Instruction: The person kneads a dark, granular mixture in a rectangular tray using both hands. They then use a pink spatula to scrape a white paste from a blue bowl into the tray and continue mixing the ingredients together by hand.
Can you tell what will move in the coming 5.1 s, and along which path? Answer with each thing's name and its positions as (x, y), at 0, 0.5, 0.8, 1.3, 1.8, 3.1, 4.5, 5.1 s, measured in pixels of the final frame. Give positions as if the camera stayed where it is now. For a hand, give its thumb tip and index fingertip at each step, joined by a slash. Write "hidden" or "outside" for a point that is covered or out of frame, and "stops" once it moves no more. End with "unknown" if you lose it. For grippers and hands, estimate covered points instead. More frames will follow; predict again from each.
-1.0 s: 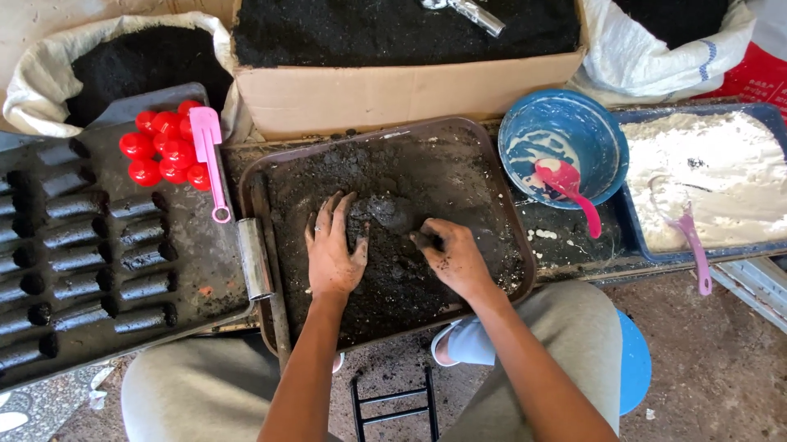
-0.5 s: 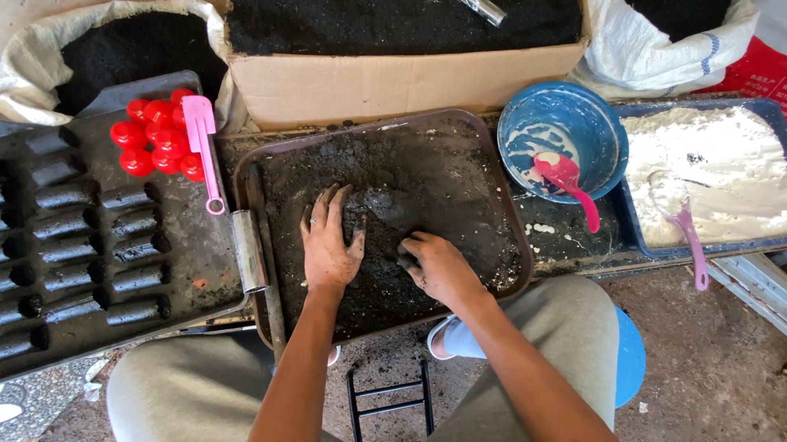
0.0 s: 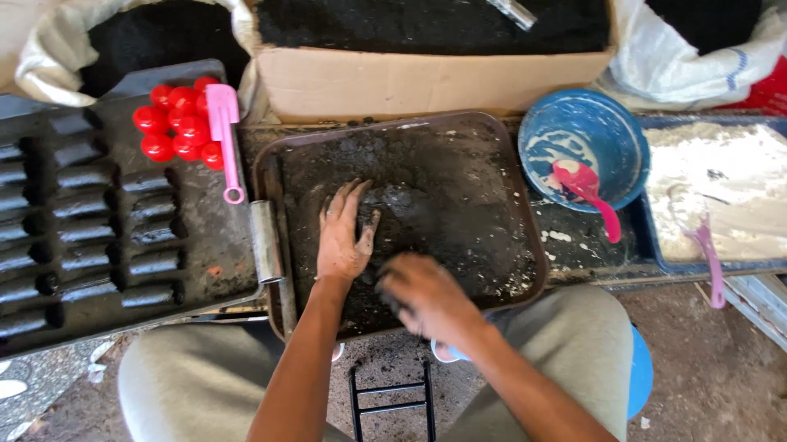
dark charcoal dough mixture: (393, 214) (377, 217) (379, 216) (360, 226) (381, 198) (384, 178) (384, 207) (377, 197)
left hand: (380, 215)/(370, 181) (356, 203)/(353, 180) (353, 197)/(346, 176) (350, 193)/(350, 182) (377, 193)/(369, 172) (383, 157)/(378, 148) (410, 236)/(375, 167) (377, 178)/(370, 174)
right hand: (396, 308)/(387, 287) (335, 295)/(326, 276) (340, 294)/(325, 278) (382, 207)/(371, 227) (386, 208)/(384, 179) (384, 179)/(386, 141) (396, 261)/(385, 177) (380, 234)/(383, 174)

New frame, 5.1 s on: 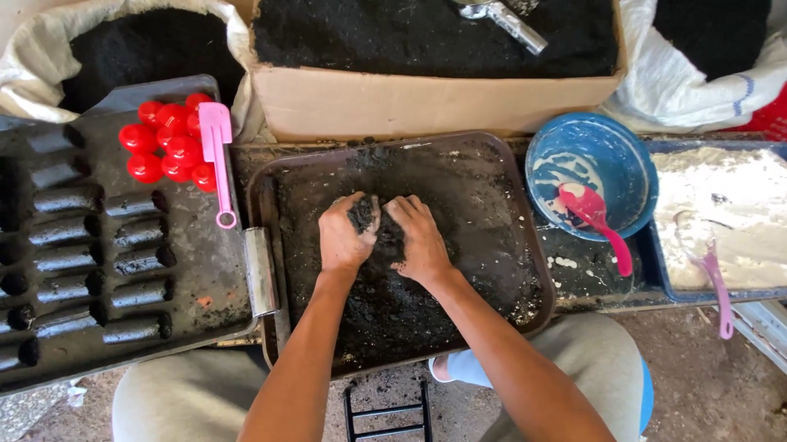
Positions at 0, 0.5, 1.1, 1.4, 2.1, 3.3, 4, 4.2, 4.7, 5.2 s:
dark charcoal dough mixture: (379, 226) (383, 237) (391, 234) (397, 232) (391, 233) (396, 232) (377, 221) (380, 223) (377, 214) (370, 218)
left hand: (378, 204)/(370, 199) (375, 229)/(363, 209) (400, 262)/(381, 202) (396, 252)/(377, 209) (392, 247)/(378, 211) (387, 247)/(375, 212) (374, 217)/(366, 213) (376, 218)/(367, 209) (333, 180)/(320, 167) (368, 187)/(375, 195)
right hand: (383, 268)/(385, 203) (393, 268)/(391, 210) (417, 285)/(406, 204) (431, 264)/(421, 226) (419, 282)/(413, 261) (447, 255)/(448, 243) (385, 230)/(384, 211) (388, 216)/(393, 228) (406, 178)/(422, 148) (375, 217)/(359, 200)

